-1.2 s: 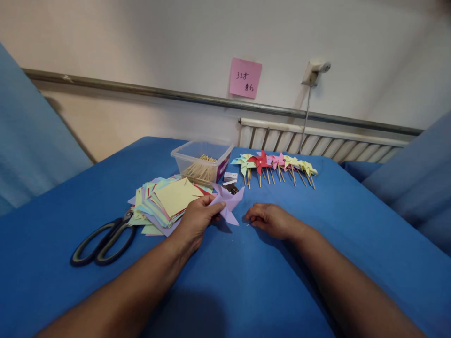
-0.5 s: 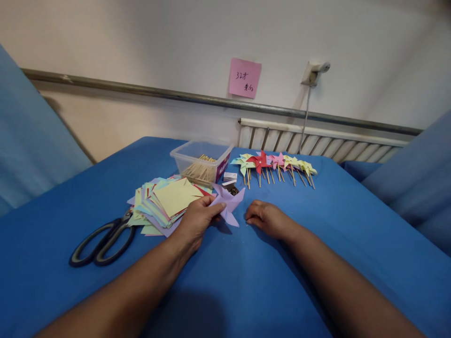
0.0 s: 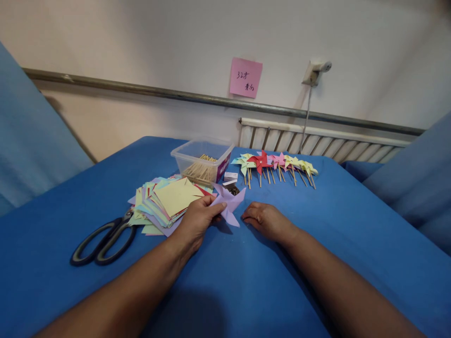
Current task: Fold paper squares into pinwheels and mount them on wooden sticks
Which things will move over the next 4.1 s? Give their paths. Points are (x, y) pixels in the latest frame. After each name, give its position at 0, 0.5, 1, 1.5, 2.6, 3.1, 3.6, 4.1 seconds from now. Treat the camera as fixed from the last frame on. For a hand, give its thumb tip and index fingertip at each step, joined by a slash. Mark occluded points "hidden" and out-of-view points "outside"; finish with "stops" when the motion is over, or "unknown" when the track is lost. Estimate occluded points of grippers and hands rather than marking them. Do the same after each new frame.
small metal thumbtack: hidden (245, 213) hidden hidden (239, 219) (236, 213) stops
left hand: (229, 204)/(226, 205) (229, 204)/(227, 206) (230, 205)/(226, 205) (230, 205)/(227, 206) (232, 208)/(228, 211) (238, 213)/(234, 214) stops

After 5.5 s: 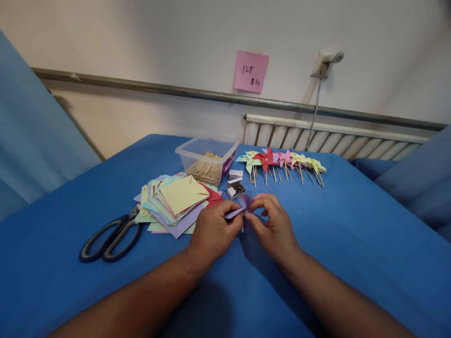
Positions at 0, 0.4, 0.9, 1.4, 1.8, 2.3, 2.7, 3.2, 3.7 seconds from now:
purple paper pinwheel: (242, 208) (246, 214) (246, 213) (248, 214) (247, 213) (248, 204) (237, 210) (229, 205) (241, 216)
left hand: (239, 216)/(245, 214) (241, 219)/(248, 215) (239, 218)/(247, 215) (239, 220)/(246, 219) (242, 219)/(245, 218) (238, 207)/(231, 193) (240, 203)/(244, 210) (237, 205)/(238, 205) (243, 216)/(245, 215)
right hand: (248, 214)/(248, 208) (248, 216)/(245, 214) (248, 218)/(247, 219) (249, 217)/(249, 221) (249, 217)/(249, 222) (258, 209)/(254, 209) (251, 216)/(243, 214) (245, 224)/(232, 211) (232, 165)/(221, 161)

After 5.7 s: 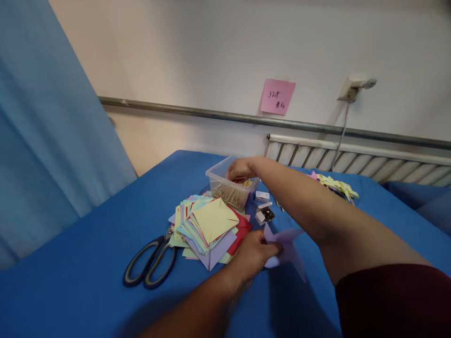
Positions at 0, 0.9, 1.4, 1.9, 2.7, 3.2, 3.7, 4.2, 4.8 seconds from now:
purple paper pinwheel: (284, 246) (276, 228) (277, 231) (279, 238) (283, 242) stops
thin wooden stick: hidden (291, 280) (305, 287) (303, 273) (301, 274) stops
left hand: (284, 250)/(288, 245) (279, 229)/(272, 231) (280, 232)/(275, 230) (287, 240)/(281, 236) (289, 244)/(284, 242) stops

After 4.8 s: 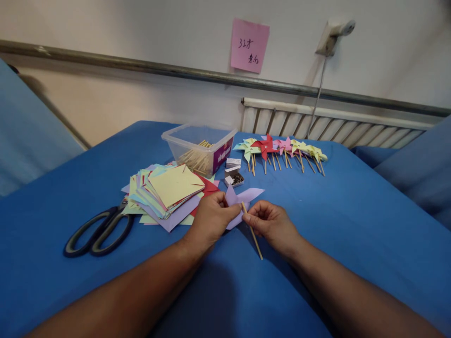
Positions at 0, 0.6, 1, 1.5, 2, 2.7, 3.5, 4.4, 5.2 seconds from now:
thin wooden stick: (252, 231) (252, 229) (247, 231) (250, 231) (257, 227) (256, 230) (249, 234) (248, 240) (246, 243)
left hand: (246, 205)/(239, 206) (246, 204)/(243, 203) (250, 207)/(246, 203) (254, 208)/(251, 199) (253, 206)/(249, 200) (252, 205)/(246, 203) stops
right hand: (241, 214)/(253, 221) (242, 213)/(252, 220) (242, 215)/(250, 220) (246, 207)/(255, 211) (248, 206)/(257, 211) (248, 207)/(253, 215) (247, 208)/(251, 217) (247, 210)/(251, 219) (247, 208)/(252, 222)

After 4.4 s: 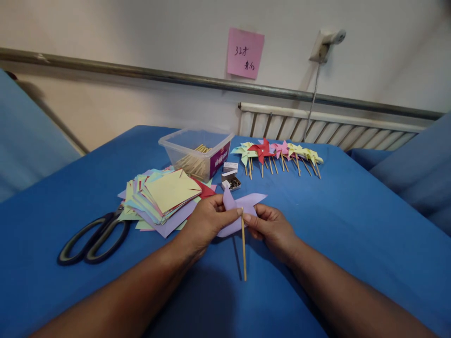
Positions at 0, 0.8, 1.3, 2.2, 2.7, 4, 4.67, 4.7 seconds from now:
purple paper pinwheel: (240, 209) (239, 212) (238, 213) (238, 213) (236, 216) (235, 220) stops
thin wooden stick: (244, 246) (242, 249) (243, 250) (241, 250) (240, 255) (241, 257) stops
left hand: (246, 209)/(243, 207) (247, 211)/(242, 209) (246, 213)/(240, 210) (247, 215)/(241, 211) (245, 217)/(238, 214) stops
right hand: (243, 215)/(248, 225) (243, 214)/(248, 227) (242, 214)/(248, 229) (240, 218)/(247, 229) (238, 222)/(245, 234) stops

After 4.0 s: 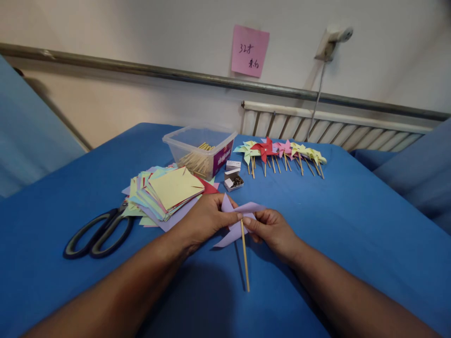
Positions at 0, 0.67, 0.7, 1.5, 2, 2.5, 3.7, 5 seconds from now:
purple paper pinwheel: (238, 217) (238, 216) (238, 216) (228, 202) (233, 200) (236, 193) (241, 207) (239, 199)
thin wooden stick: (245, 254) (246, 256) (245, 256) (240, 220) (245, 214) (247, 211) (243, 241) (241, 234)
left hand: (246, 215)/(237, 215) (247, 214)/(238, 212) (247, 215)/(238, 212) (232, 200)/(226, 200) (235, 198)/(232, 201) (243, 204)/(236, 192) (245, 205)/(237, 198) (242, 198)/(241, 207)
right hand: (242, 219)/(246, 232) (241, 220)/(247, 232) (241, 220)/(248, 232) (241, 230)/(235, 213) (249, 223)/(237, 206) (248, 217)/(239, 209) (237, 224)/(234, 233) (236, 223)/(238, 226)

